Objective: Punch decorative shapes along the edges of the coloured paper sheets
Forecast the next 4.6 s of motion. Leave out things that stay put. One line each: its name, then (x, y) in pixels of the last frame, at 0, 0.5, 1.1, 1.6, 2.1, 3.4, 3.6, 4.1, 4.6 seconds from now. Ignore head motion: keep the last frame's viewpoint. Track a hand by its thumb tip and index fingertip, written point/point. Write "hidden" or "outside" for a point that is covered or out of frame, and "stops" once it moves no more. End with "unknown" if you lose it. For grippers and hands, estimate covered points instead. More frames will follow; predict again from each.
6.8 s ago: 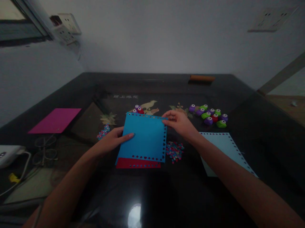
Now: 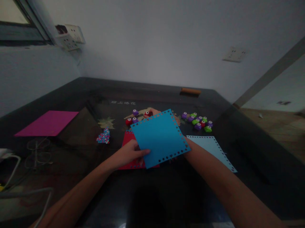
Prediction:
bright blue paper sheet: (160, 138) (156, 132) (164, 127) (162, 125) (162, 124) (161, 127) stops
red craft punch: hidden hidden (187, 143) (180, 149) (179, 151) stops
left hand: (152, 152)/(146, 157) (154, 148)/(147, 157) (166, 142)/(163, 155) (166, 143)/(164, 150) (166, 143)/(164, 151) (167, 149)/(164, 148) stops

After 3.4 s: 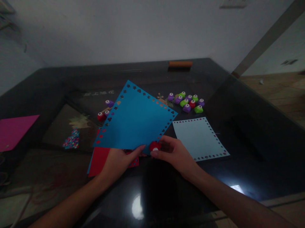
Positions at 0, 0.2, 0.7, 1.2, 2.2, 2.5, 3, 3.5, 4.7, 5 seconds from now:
bright blue paper sheet: (135, 118) (134, 119) (134, 119) (135, 119) (135, 119) (135, 120) (135, 118) (133, 119) (124, 112) (125, 111)
red craft punch: (155, 148) (156, 148) (156, 148) (156, 148) (156, 147) (156, 147) (156, 147) (154, 146) (160, 138) (159, 139)
left hand: (144, 145)/(142, 144) (143, 145)/(141, 145) (144, 145)/(141, 145) (144, 145)/(141, 143) (143, 145)/(142, 145) (143, 146)/(141, 146) (144, 147)/(142, 145) (143, 144)/(140, 143) (137, 138)/(136, 138) (137, 138)/(136, 137)
right hand: (150, 154)/(150, 145) (150, 153)/(150, 145) (150, 153)/(150, 145) (149, 153)/(151, 145) (150, 152)/(151, 146) (149, 153)/(151, 144) (150, 152)/(152, 146) (149, 152)/(150, 144) (163, 131)/(154, 135) (163, 131)/(152, 139)

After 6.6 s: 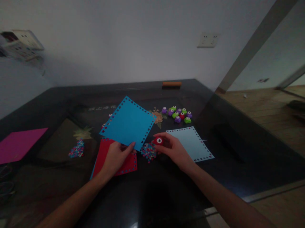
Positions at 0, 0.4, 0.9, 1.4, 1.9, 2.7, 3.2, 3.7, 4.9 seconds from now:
bright blue paper sheet: (129, 124) (132, 125) (135, 126) (135, 127) (138, 128) (186, 136) (191, 142) (190, 144) (189, 145)
red craft punch: (159, 141) (171, 125) (169, 109) (167, 108) (167, 110) stops
left hand: (136, 143)/(134, 148) (138, 145)/(136, 150) (137, 144)/(135, 150) (137, 145)/(135, 150) (138, 146)/(135, 150) (177, 148)/(175, 146) (168, 141)/(168, 146) (174, 155)/(176, 145) (177, 159)/(177, 144)
right hand: (154, 147)/(154, 137) (168, 128)/(167, 119) (168, 109)/(168, 107) (167, 108)/(166, 107) (166, 110)/(166, 108) (200, 132)/(198, 127) (203, 136)/(202, 128) (201, 139)/(199, 130) (201, 137)/(200, 131)

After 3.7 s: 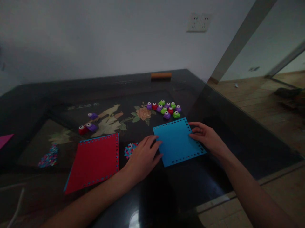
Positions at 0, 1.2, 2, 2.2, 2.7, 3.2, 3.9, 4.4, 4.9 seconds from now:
left hand: (160, 154)/(163, 143) (164, 159)/(164, 142) (169, 166)/(174, 155) unknown
right hand: (189, 136)/(188, 125) (189, 133)/(188, 127) (189, 134)/(186, 127) (189, 135)/(186, 127) (188, 134)/(186, 127) (189, 133)/(187, 126) (186, 128)/(186, 126) (114, 140)/(116, 135) (112, 150)/(113, 135)

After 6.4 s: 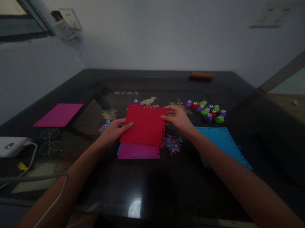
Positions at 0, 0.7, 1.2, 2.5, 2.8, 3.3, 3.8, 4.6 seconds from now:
red paper sheet: (145, 126) (145, 120) (148, 117) (188, 121) (189, 120) (191, 119) stops
purple craft punch: hidden hidden hidden (136, 112) (136, 110) (149, 116) (142, 113) (135, 113)
left hand: (135, 124)/(138, 123) (134, 122)/(136, 121) (128, 118)/(129, 127) (139, 114)/(135, 110) (139, 112)/(136, 109) (154, 119)/(150, 115) (147, 117)/(143, 111) (137, 103)/(132, 100)
right hand: (160, 117)/(162, 111) (154, 129)/(152, 126) (156, 126)/(156, 125) (189, 131)/(184, 127) (190, 129)/(186, 126) (192, 129)/(187, 124) stops

